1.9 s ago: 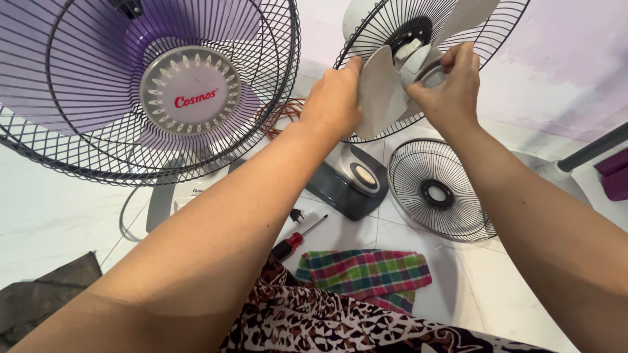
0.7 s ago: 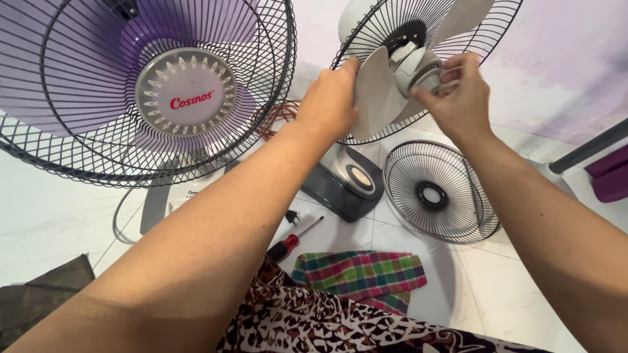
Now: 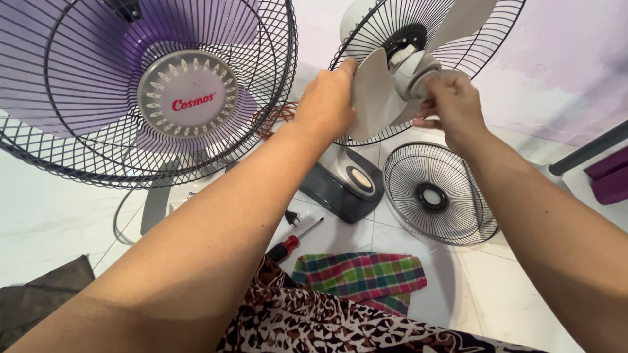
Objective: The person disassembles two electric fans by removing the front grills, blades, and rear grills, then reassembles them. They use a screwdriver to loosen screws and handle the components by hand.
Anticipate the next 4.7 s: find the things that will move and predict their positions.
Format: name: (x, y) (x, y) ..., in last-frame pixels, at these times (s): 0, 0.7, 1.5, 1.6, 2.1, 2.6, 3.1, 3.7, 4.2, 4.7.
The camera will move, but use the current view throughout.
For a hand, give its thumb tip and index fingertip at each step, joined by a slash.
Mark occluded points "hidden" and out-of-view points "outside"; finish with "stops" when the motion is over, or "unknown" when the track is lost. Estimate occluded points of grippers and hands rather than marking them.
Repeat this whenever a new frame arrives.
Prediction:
grey blade cap knob: (426, 84) (424, 85) (442, 96) (444, 98) (457, 161) (478, 213) (446, 198) stops
grey three-blade fan propeller: (415, 74) (411, 74) (415, 75) (415, 76) (415, 76) (421, 72) (427, 75) (424, 74) (429, 72) (430, 77)
left hand: (334, 49)/(314, 30) (327, 48)/(313, 28) (338, 57)/(322, 37) (341, 57)/(323, 35) (348, 64)/(340, 44) (339, 72)/(330, 54) (349, 57)/(349, 36) (347, 28)/(340, 1) (335, 32)/(332, 13) (331, 40)/(325, 22)
right hand: (407, 77)/(437, 56) (422, 70)/(449, 55) (406, 87)/(442, 63) (412, 89)/(446, 66) (447, 140)/(473, 125) (478, 182)/(504, 173) (447, 95)/(478, 83) (436, 48)/(458, 37) (432, 45)/(451, 32) (425, 54)/(446, 46)

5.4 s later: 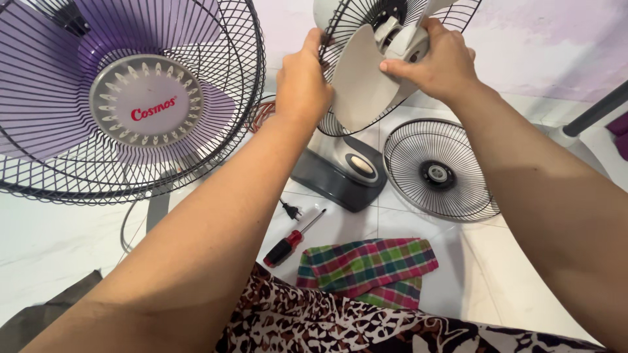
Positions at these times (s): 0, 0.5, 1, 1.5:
grey three-blade fan propeller: (409, 46) (404, 56) (418, 58) (407, 66)
black wire rear grill: (387, 23) (385, 32) (396, 30) (391, 34)
left hand: (303, 24)/(292, 5) (302, 30)/(289, 11) (302, 33)/(299, 15) outside
right hand: outside (413, 8)/outside (437, 9)/outside (431, 16)/outside

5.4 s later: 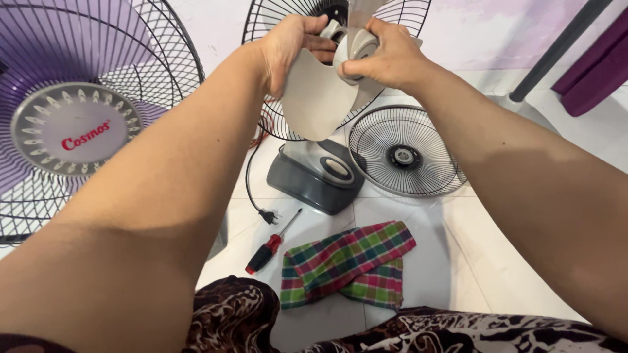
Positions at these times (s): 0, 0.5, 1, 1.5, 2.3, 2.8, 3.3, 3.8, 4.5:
grey three-blade fan propeller: (357, 54) (366, 49) (404, 60) (442, 65) (444, 155) (399, 146) stops
white plastic grill lock nut: (333, 31) (333, 31) (333, 31) (333, 31) (333, 31) (333, 31) (333, 31) (329, 48) (331, 38)
black wire rear grill: (332, 27) (332, 27) (332, 27) (332, 27) (332, 27) (332, 27) (332, 27) (322, 42) (326, 32)
right hand: outside outside outside (475, 47)/(508, 28) (476, 136)/(505, 120) (433, 119)/(461, 102) (387, 24)/(402, 5) (343, 38)/(354, 21) (346, 11)/outside

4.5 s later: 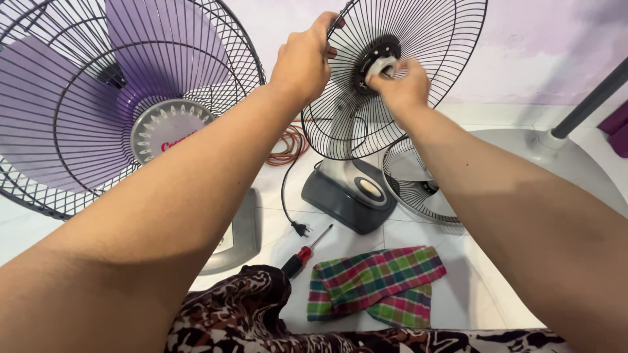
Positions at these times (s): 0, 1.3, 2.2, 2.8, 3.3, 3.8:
white plastic grill lock nut: (380, 70) (378, 78) (382, 68) (390, 74) (416, 79) (451, 100)
right hand: (394, 44)/(403, 29) (412, 40)/(419, 20) (407, 33)/(415, 12) (418, 45)/(432, 28) (439, 42)/(448, 21) (453, 64)/(475, 47)

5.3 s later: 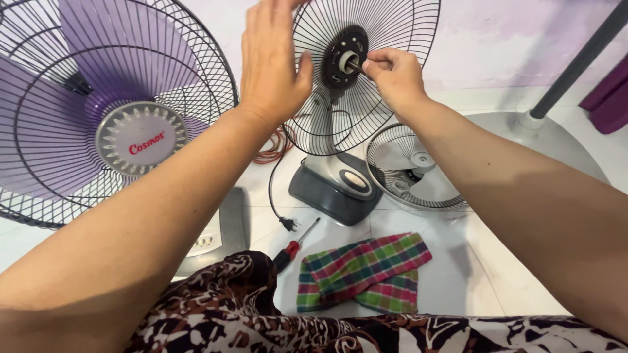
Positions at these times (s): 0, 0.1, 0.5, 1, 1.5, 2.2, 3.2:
black wire rear grill: (345, 58) (345, 58) (347, 57) (350, 63) (363, 69) (443, 108) (443, 173)
left hand: outside (270, 5)/outside (266, 33)/(259, 14) (266, 38)/(266, 13) (279, 31)/(280, 5) (412, 64)/(391, 45) (403, 135)/(398, 122)
right hand: (390, 45)/(398, 27) (383, 47)/(390, 30) (372, 35)/(379, 18) (381, 41)/(377, 21) (400, 31)/(411, 17) (460, 64)/(490, 45) (491, 151)/(523, 137)

